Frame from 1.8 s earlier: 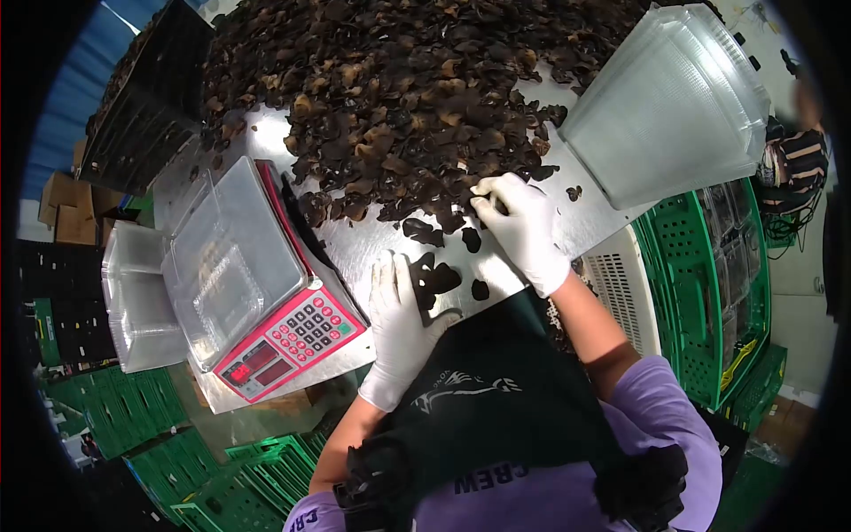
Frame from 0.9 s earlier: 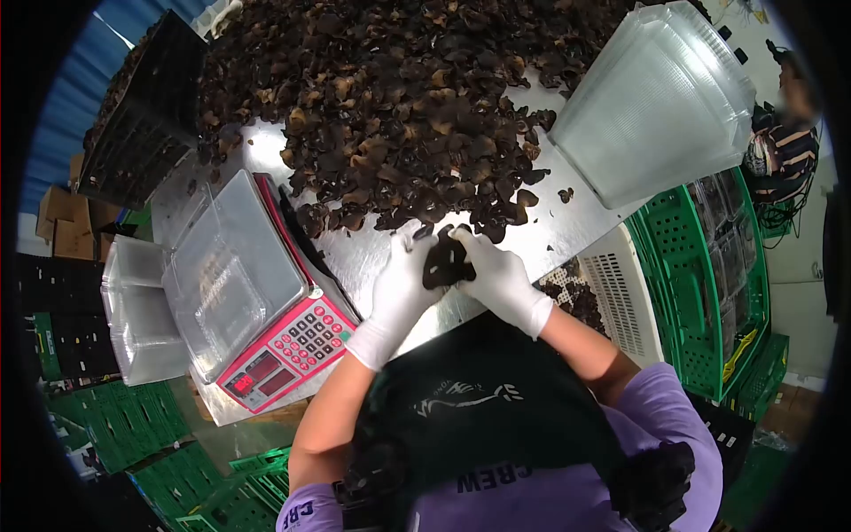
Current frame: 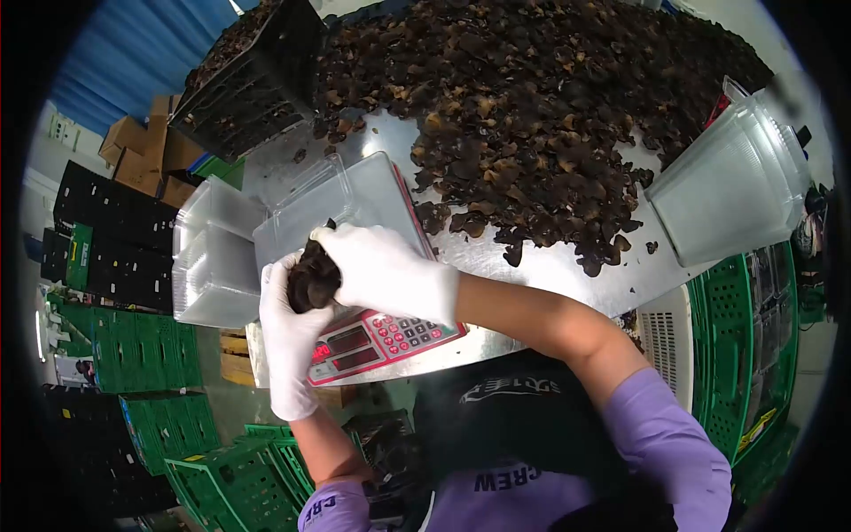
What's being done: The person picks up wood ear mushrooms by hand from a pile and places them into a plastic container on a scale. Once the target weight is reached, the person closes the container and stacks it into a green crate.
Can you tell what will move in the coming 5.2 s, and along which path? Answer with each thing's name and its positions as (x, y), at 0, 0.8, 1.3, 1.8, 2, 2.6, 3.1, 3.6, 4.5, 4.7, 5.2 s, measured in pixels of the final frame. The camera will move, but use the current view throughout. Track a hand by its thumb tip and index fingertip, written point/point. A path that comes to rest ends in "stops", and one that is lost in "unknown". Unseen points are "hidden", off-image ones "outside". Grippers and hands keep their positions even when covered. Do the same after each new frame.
left hand: (341, 300)/(309, 257) (273, 218)/(265, 203) (293, 216)/(286, 207) (291, 245)/(289, 229) (292, 258)/(288, 253) (575, 282)/(573, 274) (517, 262)/(512, 254) (554, 244)/(555, 225) (561, 257)/(561, 246) (563, 245)/(560, 237) (618, 346)/(630, 339)
right hand: (346, 289)/(327, 241) (624, 268)/(622, 255) (634, 276)/(631, 266) (625, 273)/(624, 263) (627, 275)/(625, 265) (591, 297)/(595, 287) (615, 261)/(622, 252) (580, 241)/(585, 228) (582, 286)/(593, 250) (588, 305)/(604, 269) (639, 280)/(643, 263)

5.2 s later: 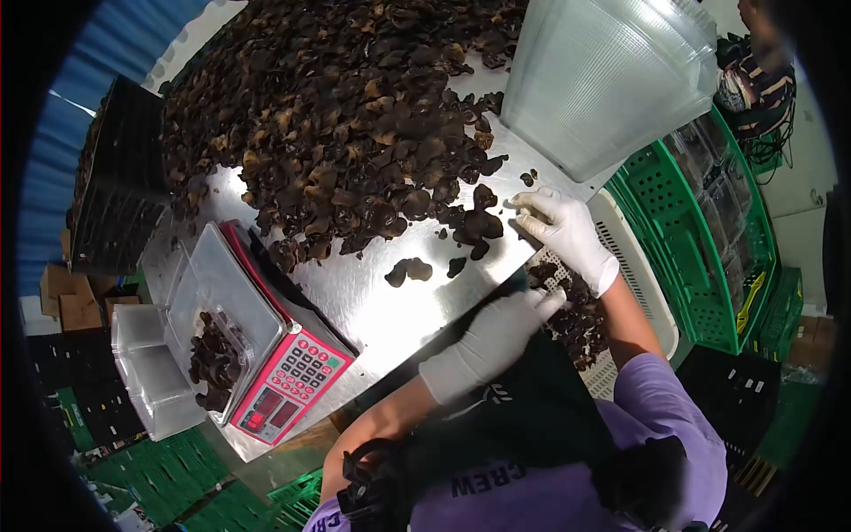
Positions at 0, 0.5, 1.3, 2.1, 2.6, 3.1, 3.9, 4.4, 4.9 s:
few dark wood ear mushrooms: (408, 271) (420, 266) (272, 327) (200, 359) hidden hidden hidden hidden hidden
small bunch of wood ear mushrooms: hidden hidden hidden hidden hidden hidden (371, 236) (385, 269) (350, 280)
left hand: (522, 311)/(534, 297) (459, 284)/(420, 245) (281, 317)/(268, 317) (186, 373)/(181, 362) (446, 279)/(446, 257) (411, 210)/(407, 195) (357, 231)/(369, 218) (366, 252)/(383, 238) (324, 270)/(353, 254)
right hand: (518, 227)/(515, 205) (479, 251)/(472, 215) (499, 226)/(495, 213) (224, 378)/(195, 343) (467, 230)/(480, 182) (459, 189)/(459, 174) (450, 158)/(445, 148) (439, 195)/(439, 178) (429, 181)/(437, 167)

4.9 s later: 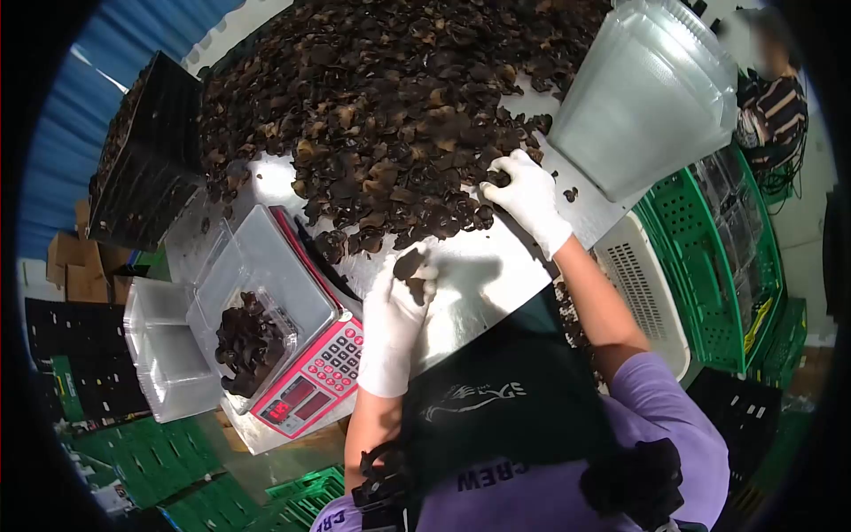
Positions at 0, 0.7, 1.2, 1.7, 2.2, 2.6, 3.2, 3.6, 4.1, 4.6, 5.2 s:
small bunch of wood ear mushrooms: (411, 271) (200, 364) (227, 365) hidden hidden hidden hidden hidden hidden hidden hidden
handful of wood ear mushrooms: (497, 178) (371, 219) (240, 323) hidden hidden hidden hidden hidden hidden hidden hidden
bunch of brown wood ear mushrooms: hidden hidden hidden hidden hidden hidden hidden hidden (379, 239) (362, 213) (391, 203)
left hand: (386, 259)/(415, 247) (204, 354)/(193, 344) (213, 359)/(208, 344) (446, 333)/(438, 312) (249, 352)/(231, 337) (439, 281)/(427, 256) (414, 248)/(411, 232) (393, 197)/(388, 189) (358, 248)/(362, 241) (369, 193)/(366, 194) (391, 209)/(392, 206)
right hand: (487, 188)/(494, 176) (365, 213)/(345, 205) (250, 331)/(218, 297) (462, 237)/(450, 212) (517, 224)/(512, 201) (495, 257)/(490, 229) (469, 204)/(466, 194) (573, 263)/(573, 248) (501, 207)/(500, 203) (569, 207)/(558, 219) (444, 132)/(447, 127)

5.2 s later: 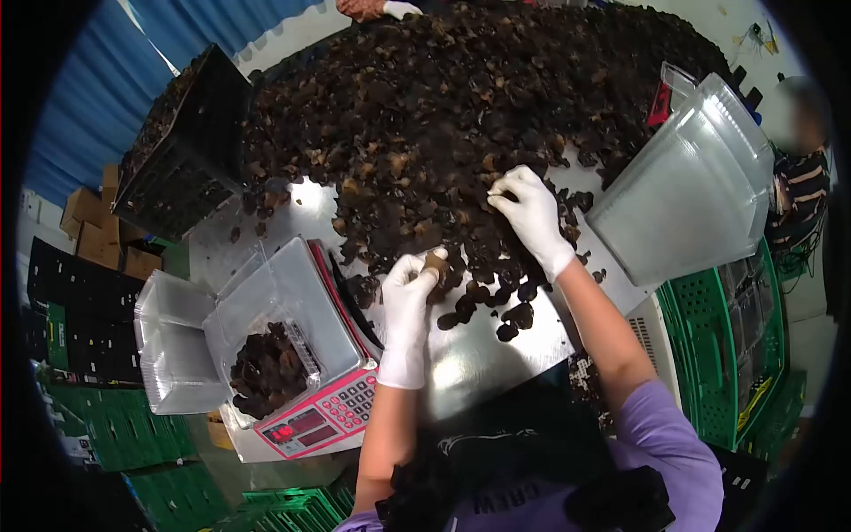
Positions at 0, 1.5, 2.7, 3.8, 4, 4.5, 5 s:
clear plastic clamshell container: (266, 347) (266, 347) (284, 325) (275, 337) (279, 333) (278, 361) (286, 354)
bunch of brown wood ear mushrooms: (433, 267) (220, 367) hidden hidden hidden hidden hidden
single wood ear mushroom: hidden hidden hidden (383, 272) (291, 308) hidden hidden
left hand: (433, 273)/(434, 271) (225, 372)/(214, 352) (202, 336)/(211, 330) (201, 361)/(206, 342) (198, 359)/(206, 339) (186, 403)/(205, 386) (254, 423)/(256, 404)
right hand: (494, 202)/(497, 198) (561, 365)/(545, 350) (315, 375)/(309, 358) (387, 275)/(384, 276) (303, 321)/(299, 313) (319, 344)/(318, 325) (322, 374)/(317, 363)

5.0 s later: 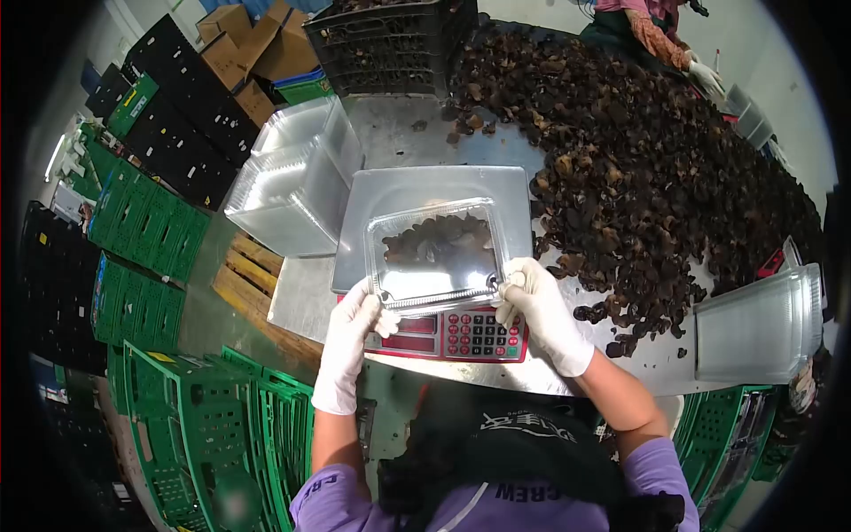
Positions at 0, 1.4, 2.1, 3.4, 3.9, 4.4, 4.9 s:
clear plastic clamshell container: (436, 253) (160, 422) hidden hidden hidden hidden hidden
small bunch of wood ear mushrooms: hidden hidden hidden hidden (571, 303) (578, 329) (570, 336)
left hand: (374, 293)/(382, 277) (156, 451)/(159, 453) (267, 214)/(268, 203) (568, 270)/(569, 254) (578, 301)/(577, 303) (575, 340)/(584, 313) (580, 320)/(588, 318)
right hand: (501, 288)/(499, 276) (422, 344)/(409, 338) (493, 351)/(490, 340) (585, 325)/(593, 307) (622, 300)/(624, 291) (620, 281)/(621, 276) (670, 402)/(673, 391)

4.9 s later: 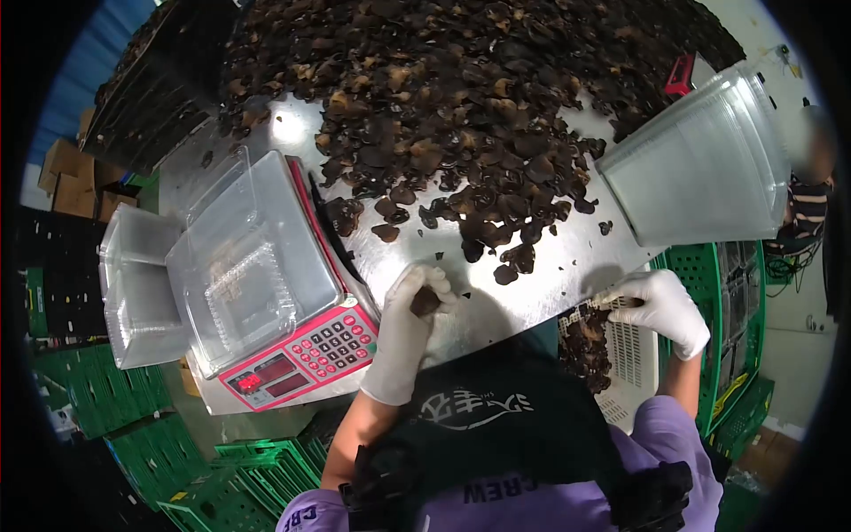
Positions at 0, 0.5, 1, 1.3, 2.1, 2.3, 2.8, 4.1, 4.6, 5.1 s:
small bunch of wood ear mushrooms: (425, 301) (429, 252) (432, 209) (445, 219) (485, 268) (438, 270) (238, 292) stops
brown wood ear mushroom: hidden hidden hidden hidden (633, 304) (609, 287) (512, 248) hidden hidden hidden
left hand: (427, 276)/(439, 266) (428, 226)/(418, 210) (446, 208)/(442, 204) (440, 227)/(435, 216) (478, 256)/(487, 252) (426, 265)/(432, 255) (249, 294)/(230, 271) (476, 217)/(482, 217) (475, 223)/(470, 227) (450, 211)/(471, 210)
right hand: (609, 312)/(607, 295) (473, 235)/(480, 213) (585, 225)/(574, 196) (481, 191)/(480, 187) (643, 308)/(647, 305) (622, 291)/(627, 287) (539, 255)/(544, 250) (626, 260)/(597, 221) (522, 214)/(523, 198) (604, 288)/(604, 272)

